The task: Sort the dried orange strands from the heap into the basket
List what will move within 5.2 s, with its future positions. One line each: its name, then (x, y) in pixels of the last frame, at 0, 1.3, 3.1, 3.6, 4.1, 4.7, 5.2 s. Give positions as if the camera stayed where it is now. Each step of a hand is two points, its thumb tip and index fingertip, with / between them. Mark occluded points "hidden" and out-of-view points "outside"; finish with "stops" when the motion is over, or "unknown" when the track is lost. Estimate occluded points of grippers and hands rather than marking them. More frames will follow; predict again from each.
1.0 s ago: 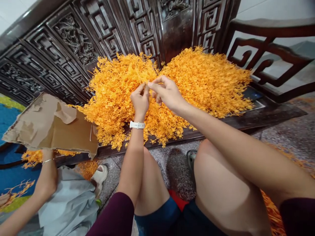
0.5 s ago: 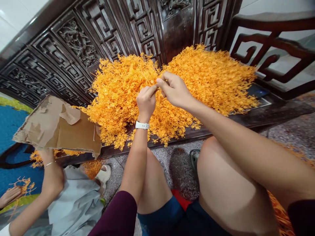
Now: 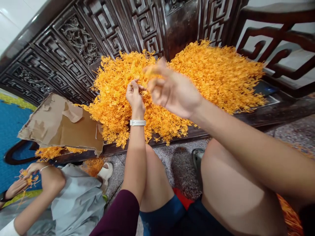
orange flower sprig: hidden (143, 87) (140, 79) (152, 83) (147, 89) (149, 85) (147, 89)
right hand: (151, 86)/(153, 93) (165, 63)/(167, 61) (150, 84)/(151, 87) (158, 84)/(165, 83) (151, 129)/(153, 131) (149, 90)/(157, 98) (144, 107)/(156, 114)

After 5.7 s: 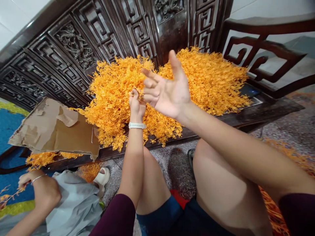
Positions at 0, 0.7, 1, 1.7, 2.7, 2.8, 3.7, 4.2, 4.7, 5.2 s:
orange flower sprig: (138, 90) (148, 89) (157, 87) (143, 90) (158, 87) (157, 86) (164, 99) (152, 85) (152, 86) (172, 95)
left hand: (136, 86)/(139, 88) (141, 81)/(148, 83) (164, 88)/(161, 90) (141, 89)/(141, 84) unknown
right hand: (163, 49)/(142, 82) (150, 90)/(161, 94) (155, 78)/(167, 85) (159, 64)/(169, 82) (161, 76)/(160, 82) (167, 71)/(163, 75) (178, 76)/(183, 72) (195, 86)/(196, 83) (186, 76)/(183, 83) (190, 65)/(184, 73)

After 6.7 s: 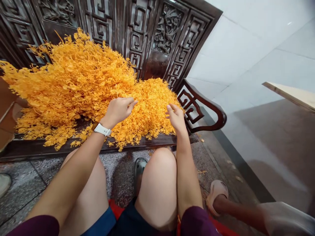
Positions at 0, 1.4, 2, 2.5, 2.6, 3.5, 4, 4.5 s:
orange flower sprig: (136, 98) (131, 90) (149, 103) (133, 99) (131, 94) (153, 109) (145, 104) (138, 103)
left hand: (136, 102)/(130, 108) (135, 91)/(137, 97) (146, 103)/(148, 100) (132, 98)/(133, 96) (128, 94)/(129, 92) (152, 108)/(149, 108) (142, 104)/(140, 109) (136, 103)/(138, 105)

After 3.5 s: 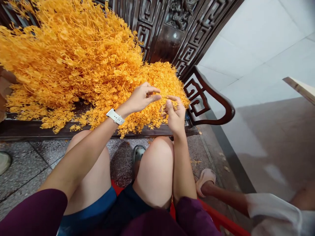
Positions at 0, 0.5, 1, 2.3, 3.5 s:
orange flower sprig: (163, 98) (153, 92) (147, 90) (164, 99) (136, 89)
left hand: (162, 96)/(158, 96) (150, 91)/(147, 97) (145, 89)/(147, 92) (166, 94)/(162, 99) (131, 70)/(140, 73)
right hand: (168, 99)/(166, 99) (191, 109)/(183, 111) (169, 102)/(170, 98) (172, 104)/(166, 105) (160, 108)/(159, 106)

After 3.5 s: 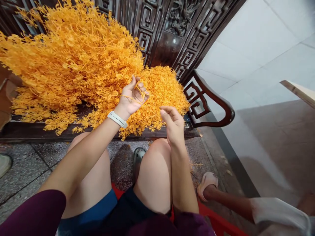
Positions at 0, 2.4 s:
left hand: (133, 74)/(141, 77) (129, 150)/(129, 147)
right hand: (161, 110)/(160, 108) (173, 154)/(170, 142)

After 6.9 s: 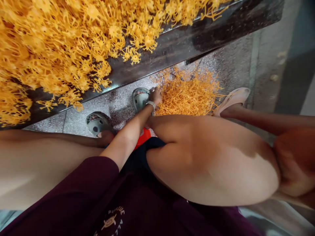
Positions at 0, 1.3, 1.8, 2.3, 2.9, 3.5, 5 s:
tangle of bare orange stems: (187, 95) (187, 95) (187, 95) (187, 95) (192, 96) (198, 97) (202, 105)
left hand: (162, 97)/(163, 93) (159, 99)/(162, 98) (161, 98)/(163, 98) (158, 99)/(160, 98) (158, 99)/(160, 96) (156, 101)/(161, 88) (178, 93)/(179, 93)

